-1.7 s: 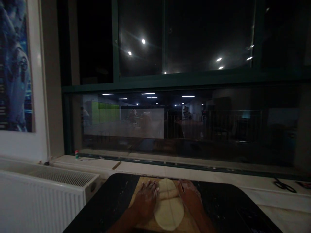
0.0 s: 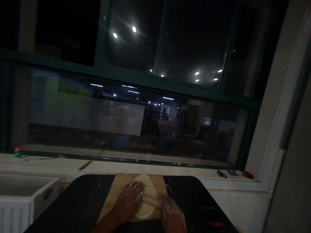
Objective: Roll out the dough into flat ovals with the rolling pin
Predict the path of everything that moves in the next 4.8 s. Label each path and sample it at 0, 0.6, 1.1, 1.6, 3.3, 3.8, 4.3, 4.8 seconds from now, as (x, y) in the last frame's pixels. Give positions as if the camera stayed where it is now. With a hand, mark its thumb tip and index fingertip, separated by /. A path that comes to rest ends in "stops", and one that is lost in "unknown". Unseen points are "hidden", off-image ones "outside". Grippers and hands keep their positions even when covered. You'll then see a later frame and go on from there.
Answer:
wooden rolling pin: (151, 201) (150, 189) (150, 181) (149, 182) (145, 179) (144, 184) (145, 184) (144, 190)

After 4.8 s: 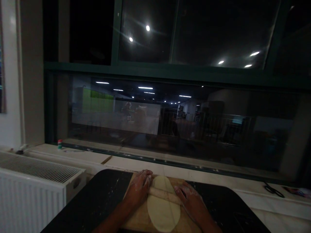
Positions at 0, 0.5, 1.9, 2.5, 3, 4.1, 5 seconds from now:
wooden rolling pin: (163, 195) (166, 202) (166, 212) (168, 214) (162, 197) (163, 214) (165, 216)
left hand: (149, 177)/(152, 175) (154, 186)/(158, 185) (153, 203)/(159, 192) (151, 204)/(153, 203) (147, 193)/(150, 196) (148, 198)/(153, 191) (147, 202)/(154, 191)
right hand: (177, 187)/(174, 189) (178, 186)/(176, 191) (182, 207)/(175, 201) (198, 190)/(184, 188) (175, 182)/(171, 177) (183, 222)/(179, 208) outside/(181, 218)

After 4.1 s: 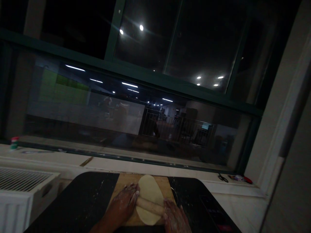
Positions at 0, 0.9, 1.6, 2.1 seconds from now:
wooden rolling pin: (149, 206) (152, 208) (148, 194) (149, 195)
left hand: (136, 194)/(141, 188) (136, 198)/(144, 187) (130, 196)/(138, 191) (130, 198)/(138, 191)
right hand: (165, 210)/(161, 200) (167, 222)/(164, 207) (158, 172)/(157, 174) (161, 183)/(158, 178)

